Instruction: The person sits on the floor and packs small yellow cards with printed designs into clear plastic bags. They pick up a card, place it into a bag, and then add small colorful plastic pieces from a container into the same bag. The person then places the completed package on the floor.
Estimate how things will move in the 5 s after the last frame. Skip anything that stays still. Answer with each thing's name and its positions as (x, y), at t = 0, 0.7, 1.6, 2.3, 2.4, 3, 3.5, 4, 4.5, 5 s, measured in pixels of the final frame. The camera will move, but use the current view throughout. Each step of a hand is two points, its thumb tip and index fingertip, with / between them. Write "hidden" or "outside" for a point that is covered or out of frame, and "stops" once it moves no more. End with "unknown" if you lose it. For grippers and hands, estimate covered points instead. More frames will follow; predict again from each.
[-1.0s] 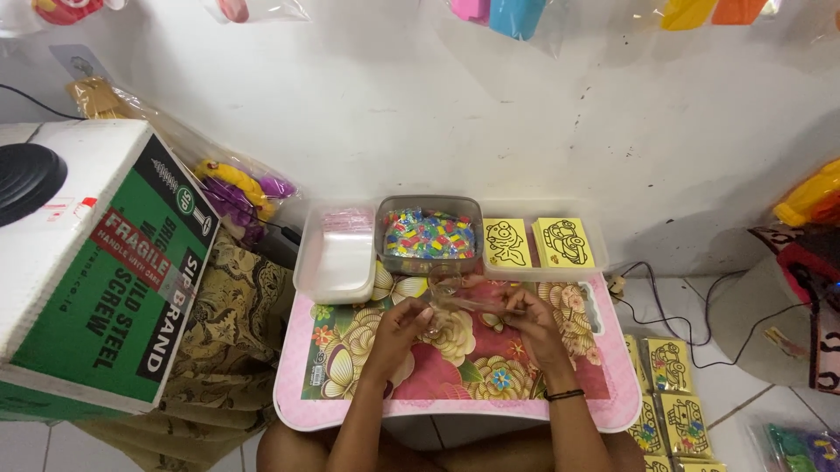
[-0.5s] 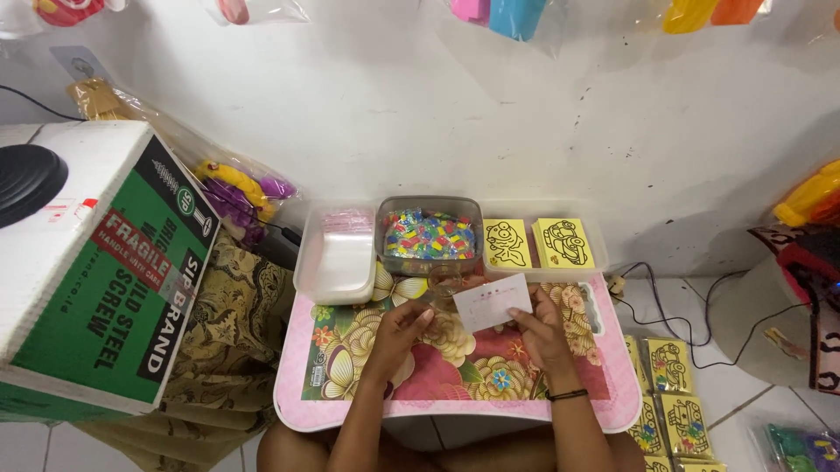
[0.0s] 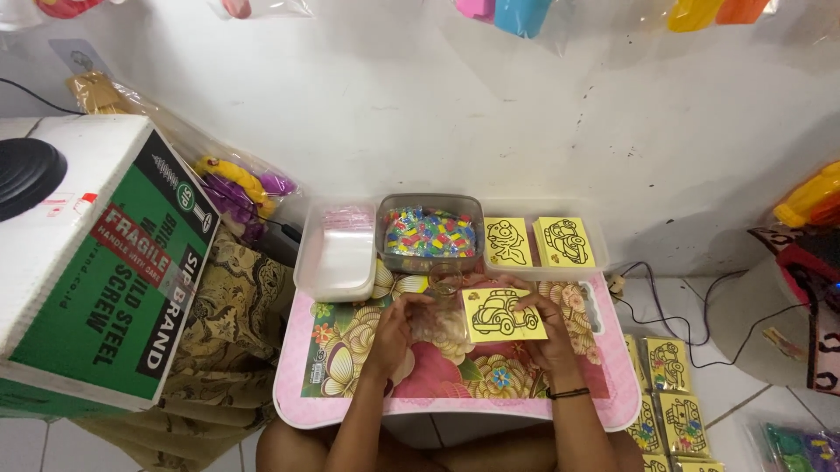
yellow card with car drawing: (504, 315) (491, 313) (482, 302) (464, 313) (464, 314) (445, 321) (444, 320) (438, 335) (435, 327) (433, 325)
clear plastic bag: (441, 316) (436, 316) (453, 306) (467, 311) (469, 312) (460, 321) (458, 321) (452, 336) (447, 329) (444, 326)
left hand: (396, 297)/(432, 300) (393, 299)/(435, 309) (434, 319)/(442, 309) (436, 320)/(438, 311) (438, 320)/(440, 311) (432, 318)/(439, 314) (426, 316)/(436, 309) (425, 322)/(427, 325) (420, 317)/(424, 312) (421, 315)/(424, 308)
right hand: (521, 315)/(518, 305) (493, 318)/(499, 311) (507, 305)/(514, 292) (504, 306)/(504, 295) (501, 309)/(500, 298) (500, 317)/(485, 314) (509, 304)/(498, 320) (520, 275)/(518, 276) (434, 238)/(433, 236) (416, 230)/(411, 228)

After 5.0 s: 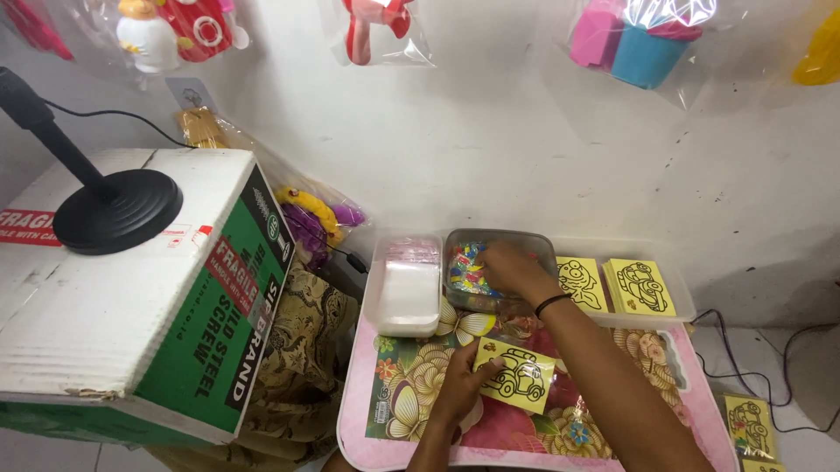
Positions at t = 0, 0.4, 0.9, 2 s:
small bunch of colorful plastic pieces: hidden (502, 262) (603, 334) (561, 373)
right hand: (489, 271)/(482, 267) (506, 269)/(502, 259) (617, 336)/(619, 324) (563, 384)/(588, 351)

